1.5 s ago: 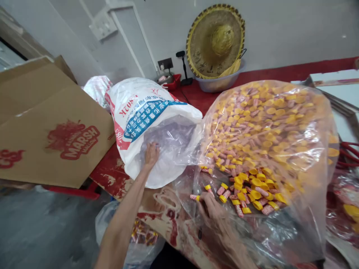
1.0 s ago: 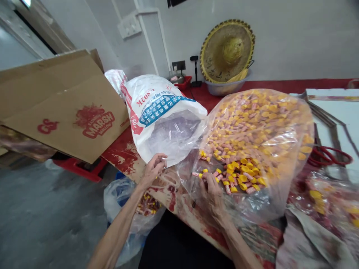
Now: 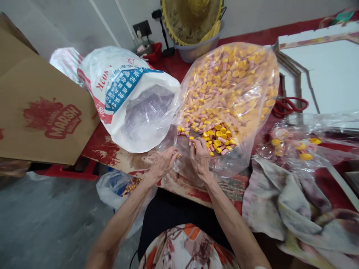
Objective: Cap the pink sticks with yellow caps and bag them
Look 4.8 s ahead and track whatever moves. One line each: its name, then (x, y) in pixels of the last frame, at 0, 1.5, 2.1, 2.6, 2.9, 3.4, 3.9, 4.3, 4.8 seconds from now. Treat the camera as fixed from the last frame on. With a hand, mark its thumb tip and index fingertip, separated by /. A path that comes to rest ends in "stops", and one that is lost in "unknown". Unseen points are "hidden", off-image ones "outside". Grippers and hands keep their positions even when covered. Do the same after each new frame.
pink stick with yellow cap: hidden (177, 149) (174, 160) hidden hidden hidden hidden hidden hidden
left hand: (177, 153)/(179, 152) (173, 150)/(173, 149) (172, 162)/(172, 159) (123, 190)/(124, 189) (117, 186)/(117, 181) (148, 172)/(155, 168) (143, 130)/(144, 127) (143, 132)/(142, 128) (161, 151)/(162, 151)
right hand: (194, 143)/(189, 141) (191, 147)/(186, 142) (190, 146)/(192, 146) (183, 151)/(181, 146) (184, 145)/(185, 135) (179, 146)/(178, 144) (174, 150)/(169, 148) (171, 154)/(169, 158) (172, 146)/(175, 150)

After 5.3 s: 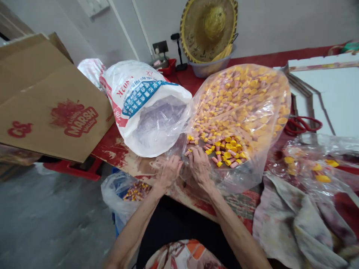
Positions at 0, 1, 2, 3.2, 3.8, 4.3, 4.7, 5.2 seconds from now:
pink stick with yellow cap: hidden (183, 157) (153, 150) hidden hidden hidden hidden hidden
pink stick with yellow cap: hidden hidden (183, 156) (184, 154) (164, 174) (167, 177) hidden hidden
left hand: (181, 160)/(180, 163) (176, 164)/(178, 166) (154, 144)/(152, 143) (164, 153)/(163, 144) (171, 162)/(172, 159) (177, 160)/(176, 160) (184, 161)/(189, 158) (182, 165)/(183, 165)
right hand: (191, 153)/(187, 153) (184, 157)/(182, 162) (186, 155)/(184, 160) (186, 156)/(184, 160) (186, 154)/(186, 160) (183, 157)/(181, 162) (203, 148)/(198, 148) (191, 158)/(190, 157)

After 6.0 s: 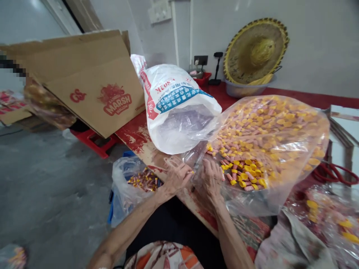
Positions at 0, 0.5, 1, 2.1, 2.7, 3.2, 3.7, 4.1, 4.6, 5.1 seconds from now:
pink stick with yellow cap: (191, 171) (157, 169) hidden hidden hidden hidden hidden hidden hidden hidden
pink stick with yellow cap: hidden hidden hidden hidden hidden hidden hidden hidden (213, 168) (191, 177)
left hand: (191, 173)/(192, 174) (155, 170)/(158, 169) (159, 152)/(161, 147) (196, 169)/(196, 168) (191, 177)/(192, 174) (190, 179)/(192, 176) (185, 172)/(186, 173) (188, 160)/(192, 158) (178, 162)/(181, 160) (201, 165)/(200, 165)
right hand: (204, 166)/(202, 163) (193, 167)/(190, 167) (193, 166)/(190, 163) (205, 165)/(203, 162) (193, 148)/(187, 137) (210, 158)/(204, 156) (190, 157)/(187, 153) (220, 179)/(218, 167) (211, 172)/(206, 166) (206, 173)/(207, 173)

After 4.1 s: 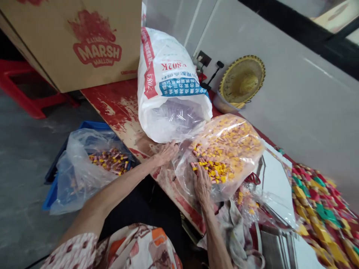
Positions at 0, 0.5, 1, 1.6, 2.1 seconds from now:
pink stick with yellow cap: hidden (195, 163) (177, 168) (181, 173) (180, 173)
left hand: (174, 151)/(176, 150) (166, 151)/(168, 150) (190, 159)/(185, 159) (193, 166)/(191, 165) (189, 164)/(189, 162)
right hand: (198, 173)/(198, 163) (193, 166)/(189, 160) (192, 167)/(190, 166) (206, 168)/(200, 165) (198, 169)/(194, 162)

